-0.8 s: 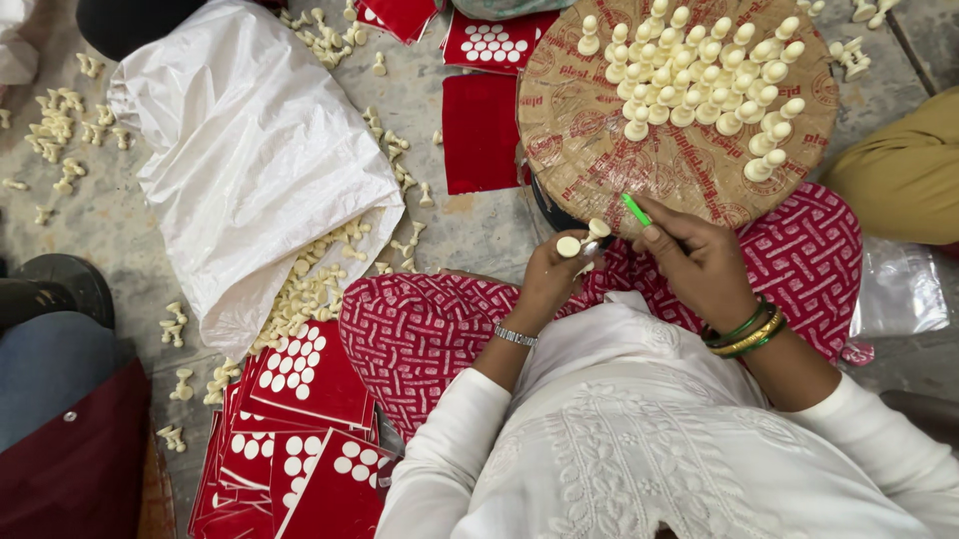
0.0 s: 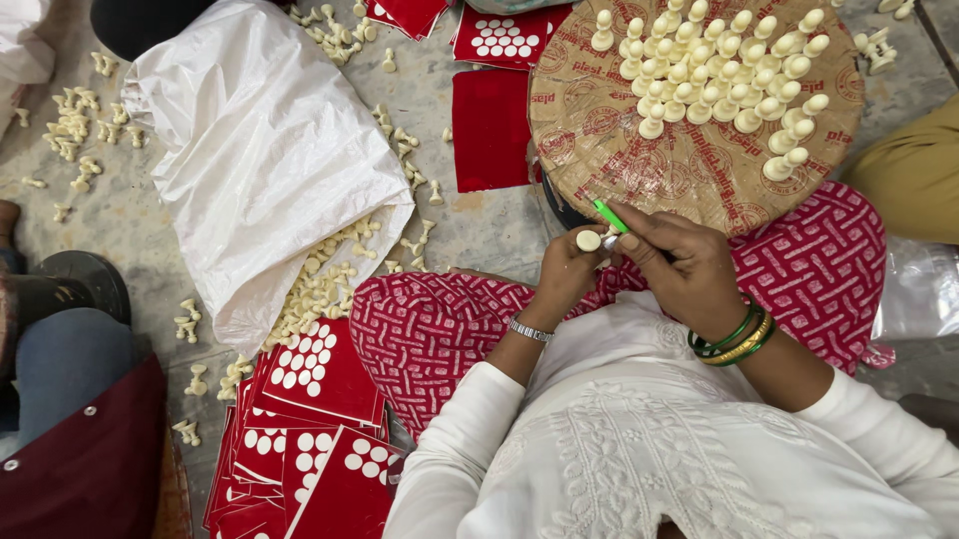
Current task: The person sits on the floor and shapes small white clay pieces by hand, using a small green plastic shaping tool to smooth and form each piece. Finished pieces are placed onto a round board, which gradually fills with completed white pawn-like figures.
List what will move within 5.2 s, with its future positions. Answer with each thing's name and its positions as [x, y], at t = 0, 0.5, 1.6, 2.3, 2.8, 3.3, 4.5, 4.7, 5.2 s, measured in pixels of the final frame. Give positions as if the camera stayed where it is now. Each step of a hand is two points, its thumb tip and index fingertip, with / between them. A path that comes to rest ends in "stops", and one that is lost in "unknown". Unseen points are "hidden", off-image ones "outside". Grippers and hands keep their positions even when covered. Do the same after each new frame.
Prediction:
green plastic cutting tool: [611, 219] [671, 187] [673, 151] [656, 207] [643, 247] [644, 247] [710, 200] [740, 189] [666, 223]
white chess pawn: [611, 234] [605, 219] [508, 172] [608, 225] [614, 232] [613, 230] hidden hidden hidden
white chess pawn: [589, 241] [577, 234] [486, 198] [577, 244] [585, 249] [586, 251] [599, 166] [602, 151] [624, 254]
left hand: [604, 246]/[608, 229] [589, 233]/[590, 225] [506, 186]/[511, 176] [596, 252]/[594, 234] [602, 247]/[599, 243] [602, 248]/[596, 247] [619, 122]/[605, 121] [614, 166]/[619, 160] [623, 261]/[629, 246]
right hand: [623, 240]/[611, 203] [684, 210]/[676, 173] [683, 173]/[676, 149] [682, 226]/[679, 224] [666, 260]/[653, 239] [666, 261]/[652, 240] [724, 214]/[715, 190] [718, 206]/[706, 187] [629, 259]/[630, 240]

